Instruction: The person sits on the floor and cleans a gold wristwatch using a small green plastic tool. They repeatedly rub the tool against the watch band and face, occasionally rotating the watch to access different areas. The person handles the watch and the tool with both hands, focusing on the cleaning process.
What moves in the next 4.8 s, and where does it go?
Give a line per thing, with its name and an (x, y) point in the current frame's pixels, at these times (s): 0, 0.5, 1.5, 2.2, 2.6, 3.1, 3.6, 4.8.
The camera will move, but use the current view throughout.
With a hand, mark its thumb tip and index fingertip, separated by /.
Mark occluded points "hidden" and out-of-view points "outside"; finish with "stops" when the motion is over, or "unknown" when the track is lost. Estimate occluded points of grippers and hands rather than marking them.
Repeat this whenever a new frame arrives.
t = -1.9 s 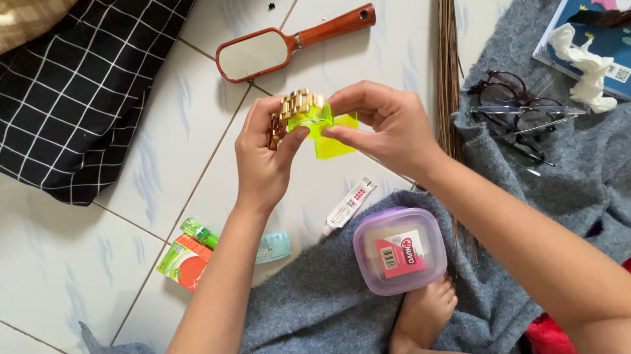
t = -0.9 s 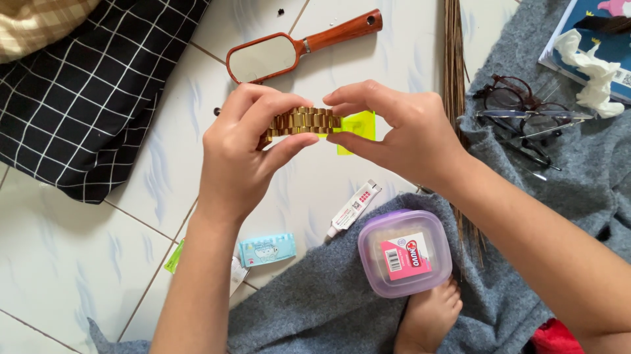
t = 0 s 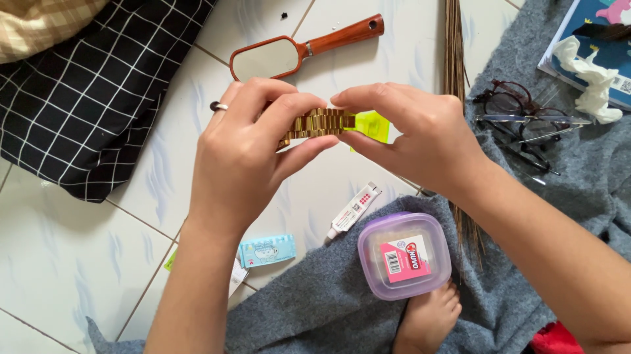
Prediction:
gold wristwatch: (315, 124) (305, 122) (283, 156) (283, 167) (314, 175) (298, 166) (297, 169) (341, 177)
neon green plastic stand tool: (370, 128) (332, 170) (264, 173) (257, 214) (257, 214) (260, 197) (241, 205) (241, 205)
left hand: (332, 138)/(314, 105) (337, 131)/(318, 111) (276, 182)/(270, 147) (274, 188)/(279, 159) (278, 187)/(297, 176) (281, 195)/(278, 170) (280, 173)/(269, 167) (226, 202)/(240, 172)
right hand: (342, 130)/(342, 99) (340, 153)/(333, 125) (303, 165)/(299, 151) (294, 183)/(295, 157) (343, 159)/(348, 163) (310, 167)/(298, 176) (309, 170)/(304, 180) (362, 190)/(355, 187)

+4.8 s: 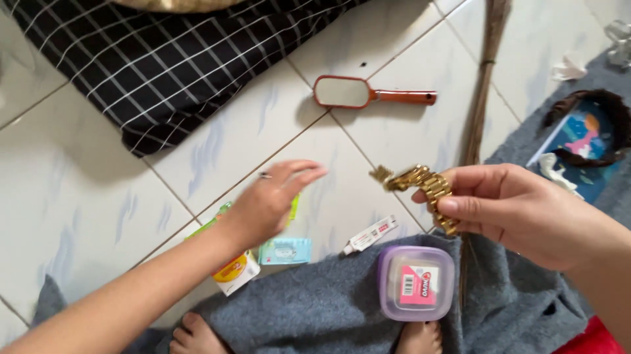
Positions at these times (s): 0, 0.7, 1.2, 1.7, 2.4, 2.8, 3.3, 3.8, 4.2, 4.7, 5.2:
gold wristwatch: (422, 189) (535, 157) (529, 187) (541, 214) (533, 192) (528, 186) (515, 181) (498, 181) (521, 210) (503, 215) (516, 214)
left hand: (287, 197)/(323, 171) (515, 202)/(528, 170) (470, 171)/(510, 157) (489, 215)/(510, 213) (521, 221)/(522, 204) (513, 210)/(512, 197) (518, 207)/(517, 193) (504, 197)/(512, 187) (506, 210)/(514, 201) (505, 216)/(507, 209) (519, 221)/(515, 208)
right hand: (447, 198)/(427, 199) (554, 183)/(541, 171) (562, 219)/(550, 195) (583, 251)/(567, 227) (541, 210)/(563, 200) (533, 207)/(554, 196) (543, 194)/(537, 182) (515, 211)/(507, 182) (537, 224)/(521, 192) (523, 242)/(515, 216) (524, 249)/(536, 208)

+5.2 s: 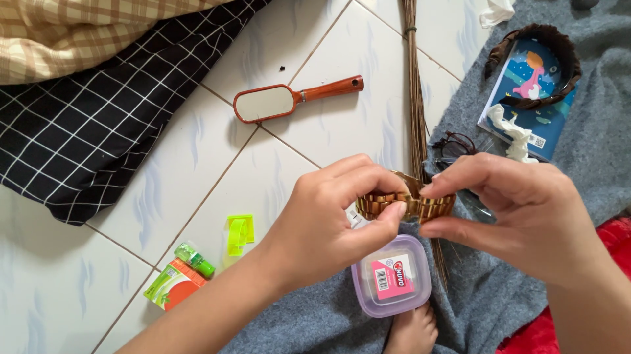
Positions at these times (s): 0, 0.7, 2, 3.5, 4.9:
gold wristwatch: (408, 204) (401, 196) (398, 207) (389, 194) (252, 204)
neon green plastic stand tool: (240, 233) (240, 233) (240, 233) (240, 233) (246, 217)
left hand: (398, 214)/(397, 200) (398, 210)/(402, 202) (399, 213)/(405, 206) (395, 211)/(396, 203) (252, 228)/(250, 218)
right hand: (434, 233)/(434, 190) (422, 225)/(420, 191) (427, 230)/(419, 189) (408, 225)/(423, 188) (252, 214)/(241, 201)

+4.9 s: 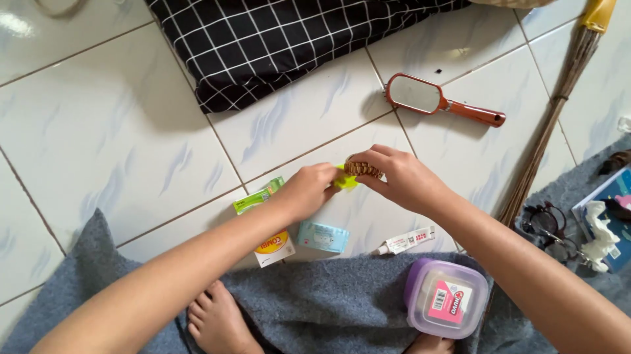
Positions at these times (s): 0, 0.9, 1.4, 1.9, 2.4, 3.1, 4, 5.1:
gold wristwatch: (364, 170) (359, 171) (358, 171) (363, 160) (363, 166) (353, 166) (387, 167) (382, 187)
neon green plastic stand tool: (344, 178) (353, 169) (358, 178) (363, 172) (351, 162) (348, 186) (354, 196) (365, 193)
left hand: (335, 189)/(338, 180) (345, 183)/(346, 167) (344, 181)/(348, 162) (352, 177)/(353, 156) (360, 180)/(357, 152) (350, 177)/(349, 158) (348, 195)/(351, 184) (356, 216)/(363, 174)
right hand: (360, 179)/(354, 162) (374, 182)/(369, 157) (361, 196)/(363, 160) (370, 186)/(365, 154) (363, 181)/(362, 151) (365, 191)/(354, 155) (383, 173)/(388, 156) (384, 202)/(372, 180)

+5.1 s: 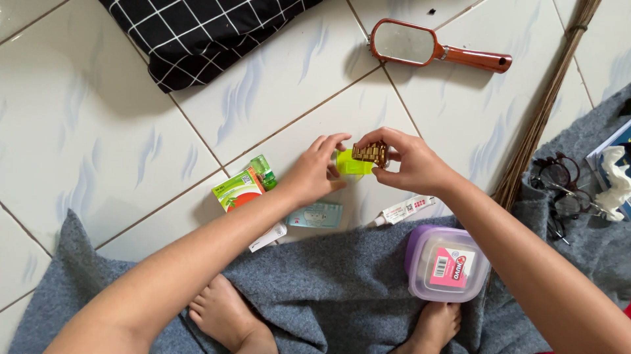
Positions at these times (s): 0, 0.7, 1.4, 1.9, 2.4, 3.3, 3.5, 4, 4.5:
gold wristwatch: (371, 154) (358, 162) (368, 171) (369, 174) (377, 162) (378, 153) (378, 153) (379, 159) (376, 150)
neon green plastic stand tool: (353, 163) (348, 169) (351, 174) (350, 174) (361, 168) (366, 164) (366, 165) (369, 175) (357, 161)
left hand: (346, 187)/(351, 140) (350, 180)/(348, 155) (351, 188)/(349, 157) (357, 183)/(352, 163) (361, 175)/(359, 152) (358, 172)/(362, 148) (358, 172)/(362, 150) (360, 170)/(363, 155) (357, 155)/(363, 136)
right hand: (375, 171)/(360, 148) (369, 179)/(355, 155) (374, 188)/(353, 166) (373, 190)/(362, 166) (385, 179)/(383, 148) (386, 178)/(383, 149) (385, 179)/(383, 149) (377, 189)/(376, 154) (372, 170)/(378, 146)

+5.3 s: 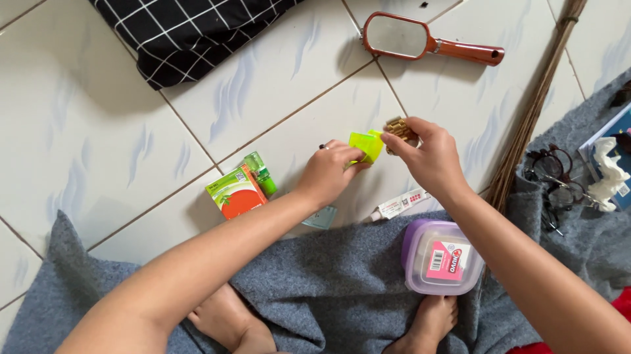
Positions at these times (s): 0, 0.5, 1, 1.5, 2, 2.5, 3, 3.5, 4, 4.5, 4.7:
gold wristwatch: (399, 133) (386, 130) (381, 129) (384, 134) (367, 146) (366, 150) (372, 154) (380, 161) (386, 165) stops
neon green plastic stand tool: (366, 147) (366, 149) (363, 145) (362, 144) (360, 148) (362, 147) (356, 150) (359, 155) (361, 157) stops
left hand: (365, 166)/(364, 159) (371, 166)/(362, 148) (373, 158)/(360, 129) (376, 159)/(362, 128) (369, 163)/(362, 128) (361, 165)/(360, 131) (358, 167)/(358, 133) (355, 172)/(362, 142) (354, 174)/(363, 138) (355, 175)/(367, 138) (359, 182)/(369, 132)
right hand: (386, 138)/(391, 132) (373, 133)/(382, 136) (371, 128)/(379, 134) (385, 118)/(384, 125) (386, 145)/(378, 130) (380, 161)/(375, 132) (373, 168)/(374, 136) (377, 173)/(379, 146) (379, 174)/(381, 155) (372, 179)/(373, 155) (373, 178)/(378, 159)

